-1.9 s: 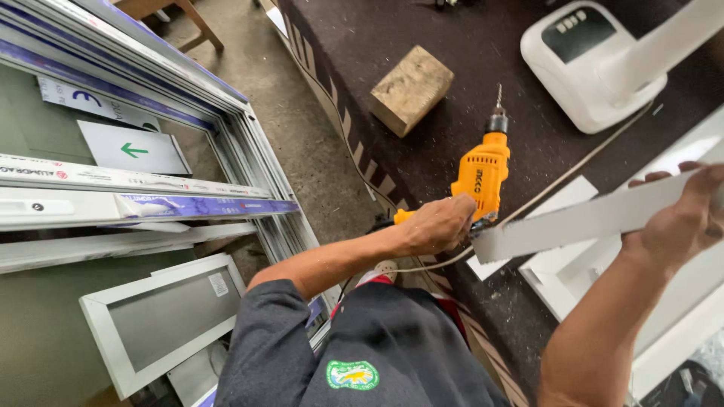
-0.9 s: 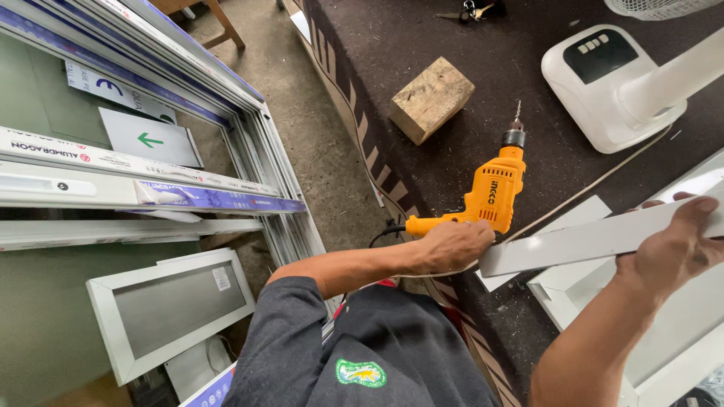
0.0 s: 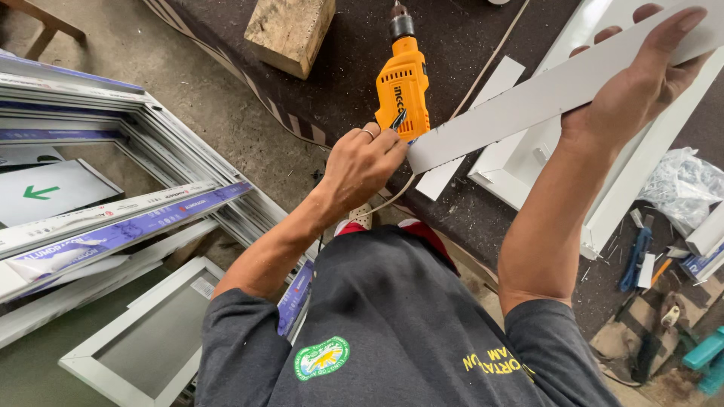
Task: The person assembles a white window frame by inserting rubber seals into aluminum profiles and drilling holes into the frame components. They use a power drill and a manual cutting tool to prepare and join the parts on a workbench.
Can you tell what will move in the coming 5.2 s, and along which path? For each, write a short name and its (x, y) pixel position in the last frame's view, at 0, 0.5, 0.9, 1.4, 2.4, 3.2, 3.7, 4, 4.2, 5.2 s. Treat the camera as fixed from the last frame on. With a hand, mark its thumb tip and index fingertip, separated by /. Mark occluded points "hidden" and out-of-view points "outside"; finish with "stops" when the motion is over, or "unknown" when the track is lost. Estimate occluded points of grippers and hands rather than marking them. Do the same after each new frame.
white aluminum profile: (571, 85) (576, 98) (573, 101) (553, 114) (529, 108) (541, 142) (691, 273) (704, 269) (719, 263) outside
white aluminum profile: (706, 262) (706, 262) (706, 262) (706, 262) (706, 262) (706, 262) (706, 262) (706, 262) (706, 262) outside
blue and black protective film: (398, 121) (405, 141) (400, 149) (405, 153) (430, 170) (454, 185) (403, 182) (479, 199) (496, 214) (492, 216)
blue and black protective film: hidden hidden hidden hidden hidden (695, 242) (695, 242) (695, 242) (695, 242) outside
left hand: (397, 154)/(397, 145) (392, 140)/(389, 133) (402, 166)/(404, 151) (400, 135)/(394, 128) (440, 179)/(439, 152) (446, 195)/(454, 186) (403, 147)/(411, 144) (489, 193)/(487, 181) (507, 198)/(502, 191) (510, 182)/(510, 201)
right hand: (678, 34)/(676, 17) (675, 37)/(687, 21) (680, 47)/(687, 33) (653, 50)/(637, 36) (638, 62)/(591, 53) (661, 93)/(644, 94) outside unknown

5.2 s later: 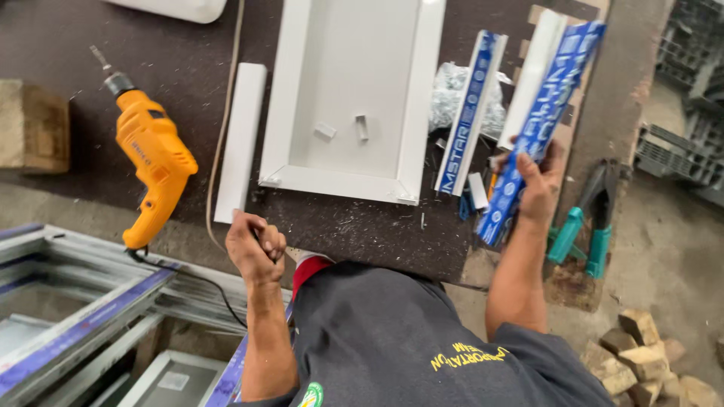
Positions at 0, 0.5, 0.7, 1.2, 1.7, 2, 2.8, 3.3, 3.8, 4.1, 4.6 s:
white aluminum profile: (539, 133) (483, 187) (490, 180) (447, 182) (434, 183) (435, 176) (420, 176) (422, 180) (422, 170) (414, 160) (446, 138)
blue and black protective film: (260, 240) (502, 13) (502, 11) stops
blue and black protective film: (539, 133) (489, 182) (499, 176) (446, 170) (437, 181) (438, 174) (420, 167) (420, 167) (411, 132) (403, 134) (424, 152)
left hand: (243, 207)/(262, 219) (505, 34)/outside (520, 122)/(502, 120) (447, 139)/(438, 139) (395, 144)/(397, 141) (419, 156)/(416, 140) (397, 138)/(401, 144) (417, 140)/(404, 129) (398, 122)/(403, 131) (392, 133)/(383, 130) (399, 140)/(378, 139)
right hand: (519, 152)/(536, 129) (488, 208)/(481, 183) (491, 204)/(503, 171) (442, 208)/(457, 168) (462, 216)/(426, 201) (448, 216)/(431, 181) (419, 211)/(426, 168) (429, 211)/(422, 169) (423, 211)/(422, 168) (417, 205)/(410, 168) (432, 189)/(406, 172)

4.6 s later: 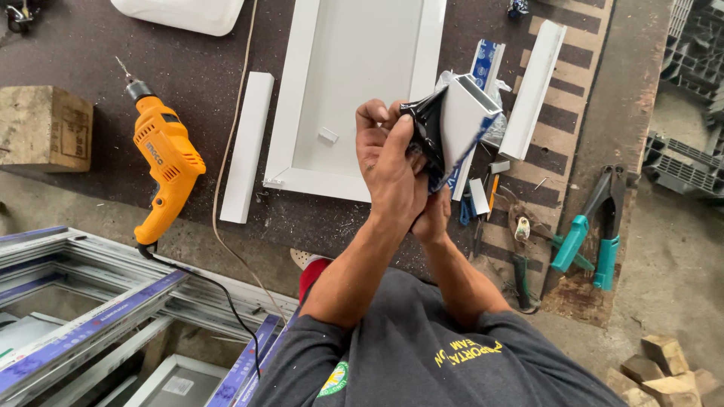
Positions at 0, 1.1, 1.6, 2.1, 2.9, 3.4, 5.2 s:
white aluminum profile: (458, 138) (455, 140) (481, 96) (500, 65) (489, 78) (389, 118) (448, 87)
blue and black protective film: (425, 130) (443, 158) (391, 227) (241, 187) (356, 161) (341, 153) (243, 211)
left hand: (404, 119)/(385, 117) (432, 172)/(417, 176) (296, 310)/(282, 315) (200, 181)/(199, 186) (362, 158)/(356, 155) (381, 137)/(371, 109) (248, 196)/(248, 201)
right hand: (439, 184)/(416, 167) (547, 79)/(514, 67) unknown

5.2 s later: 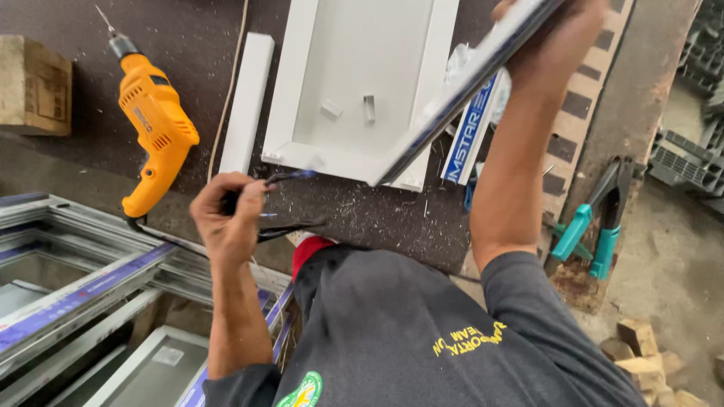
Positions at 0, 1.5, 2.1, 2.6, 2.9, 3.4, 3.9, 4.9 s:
white aluminum profile: (469, 85) (381, 156) (379, 158) (372, 160) (372, 160) (363, 161) (365, 153) (546, 100)
blue and black protective film: (251, 198) (309, 186) (307, 184) (299, 185) (299, 185) (285, 183) (282, 179) (286, 251)
left hand: (258, 183)/(257, 188) (352, 150)/(345, 140) (349, 151)/(340, 144) (341, 151)/(332, 144) (345, 152)/(335, 148) (329, 148)/(323, 142) (338, 158)/(317, 146) (241, 288)/(244, 276)
right hand: outside (387, 179)/(377, 126) (383, 180)/(372, 133) (371, 189)/(363, 137) (372, 187)/(362, 139) (371, 184)/(356, 140) (388, 160)/(364, 118) unknown

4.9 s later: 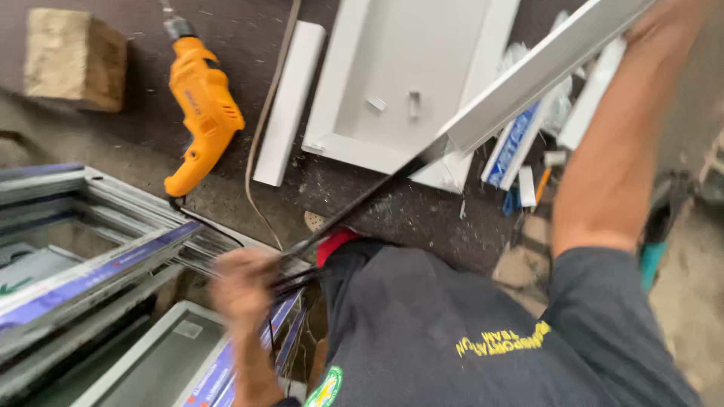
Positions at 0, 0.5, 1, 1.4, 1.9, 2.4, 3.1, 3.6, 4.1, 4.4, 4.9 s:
white aluminum profile: (598, 79) (651, 63) (647, 124) (630, 129) stops
white aluminum profile: (520, 133) (520, 133) (520, 133) (520, 133) (520, 133) (520, 133) (520, 133) (471, 162) (395, 183) (371, 186) (375, 189)
blue and black protective film: (311, 243) (207, 265) (370, 162) (442, 146) (413, 183) (447, 163) (531, 88) outside outside outside hidden
left hand: (260, 274)/(262, 263) (152, 298)/(137, 295) (280, 163)/(272, 156) (400, 140)/(409, 116) (379, 120)/(404, 143) (445, 170)/(403, 131) (410, 190)/(409, 174) (456, 161)/(453, 109) (404, 211)/(392, 139) (372, 208)/(360, 143) (381, 213)/(365, 149)

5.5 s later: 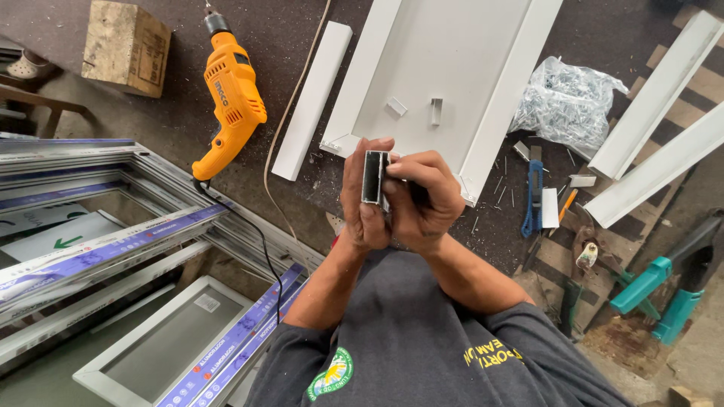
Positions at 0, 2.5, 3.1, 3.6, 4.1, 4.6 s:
white aluminum profile: (374, 181) (270, 156) (309, 147) (347, 149) (370, 191) (385, 183)
left hand: (369, 203)/(364, 141) (315, 170)/(314, 147) (306, 163)/(336, 144) (370, 171)/(372, 145) (318, 196)/(319, 183) (236, 62)/(193, 50)
right hand: (389, 175)/(394, 168) (588, 127)/(590, 108) (537, 233)/(546, 222) (445, 245)/(456, 217) (412, 231)/(411, 193) (408, 204)/(417, 189)

